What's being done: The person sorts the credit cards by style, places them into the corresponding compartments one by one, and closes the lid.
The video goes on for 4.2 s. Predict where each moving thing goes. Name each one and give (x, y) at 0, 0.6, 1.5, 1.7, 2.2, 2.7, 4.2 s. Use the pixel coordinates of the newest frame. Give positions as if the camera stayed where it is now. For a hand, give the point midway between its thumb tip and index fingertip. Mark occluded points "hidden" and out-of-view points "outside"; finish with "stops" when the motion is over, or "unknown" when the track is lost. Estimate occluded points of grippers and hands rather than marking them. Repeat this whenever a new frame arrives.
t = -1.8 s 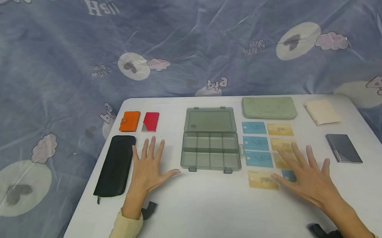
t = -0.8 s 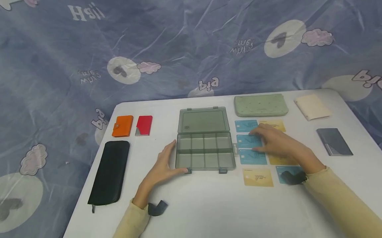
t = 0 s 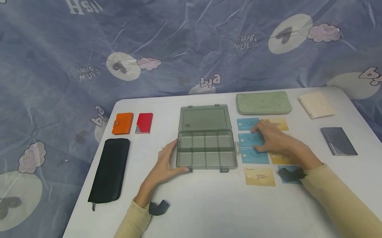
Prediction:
blue VIP card: (251, 139) (252, 140) (217, 138) (218, 139) stops
blue VIP card: (248, 124) (248, 124) (248, 124) (248, 124) (246, 125) (246, 135) (247, 136)
right hand: (257, 140) (256, 141) (221, 139) (223, 138) (245, 133) (253, 141) (251, 137)

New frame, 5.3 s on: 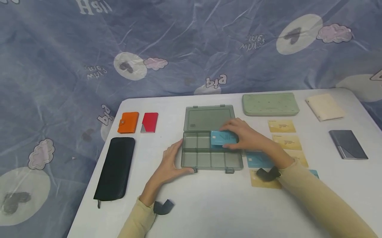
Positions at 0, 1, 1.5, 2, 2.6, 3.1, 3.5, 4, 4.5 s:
blue VIP card: (258, 160) (261, 159) (260, 158) (260, 154) (260, 151) (264, 139) (231, 138) (225, 138) (224, 141)
right hand: (226, 139) (267, 159) (267, 160) (267, 155) (266, 152) (267, 143) (236, 139) (230, 139) (258, 146)

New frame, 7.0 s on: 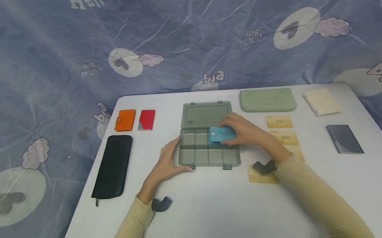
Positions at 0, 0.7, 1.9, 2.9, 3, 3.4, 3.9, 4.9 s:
gold VIP card: (263, 176) (263, 176) (262, 165) (260, 164) (260, 164) (260, 162) (259, 149) (223, 156)
right hand: (226, 136) (248, 144) (266, 166) (266, 164) (266, 164) (266, 163) (262, 151) (236, 154)

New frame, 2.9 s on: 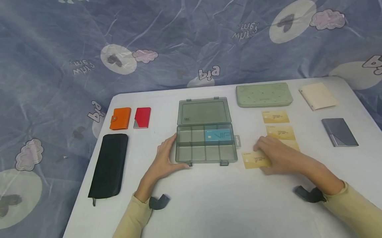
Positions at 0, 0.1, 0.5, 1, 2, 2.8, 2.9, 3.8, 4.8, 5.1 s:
gold VIP card: (257, 160) (257, 160) (257, 158) (256, 145) (220, 153) (219, 153) (219, 153) (219, 153) (219, 153) hidden
gold VIP card: (281, 133) (281, 133) (281, 133) (281, 133) (281, 133) (262, 135) (254, 138) (251, 138) (236, 143) (220, 150)
right hand: (262, 160) (262, 160) (262, 159) (259, 146) (233, 150) (262, 146) (258, 147) (258, 138) (242, 145) (226, 152)

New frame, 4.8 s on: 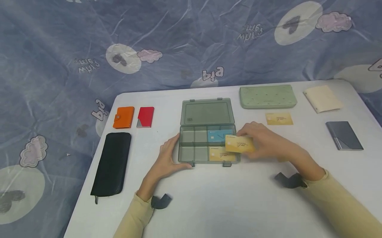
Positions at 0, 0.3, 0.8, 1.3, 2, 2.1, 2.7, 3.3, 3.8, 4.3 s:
gold VIP card: (239, 144) (224, 151) (222, 153) (222, 153) (222, 153) (222, 153) (222, 153) (222, 153) hidden hidden
gold VIP card: (291, 151) (291, 151) (291, 151) (290, 153) (288, 150) (289, 150) (286, 148) (260, 146) (222, 150) (221, 153)
right hand: (245, 146) (229, 152) (250, 153) (293, 154) (291, 152) (292, 151) (290, 150) (261, 147) (223, 151) (243, 144)

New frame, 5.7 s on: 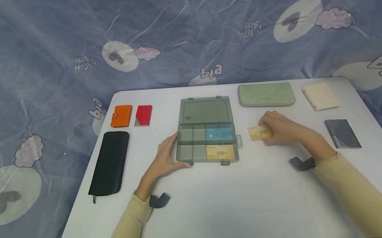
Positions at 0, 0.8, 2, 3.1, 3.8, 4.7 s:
gold VIP card: (261, 133) (260, 132) (219, 152) stops
translucent green lidded compartment box: (207, 130) (207, 130) (207, 130) (207, 130) (206, 130) (207, 142)
left hand: (188, 148) (188, 148) (188, 148) (182, 128) (181, 128) (183, 131)
right hand: (267, 132) (264, 134) (229, 154) (240, 130) stops

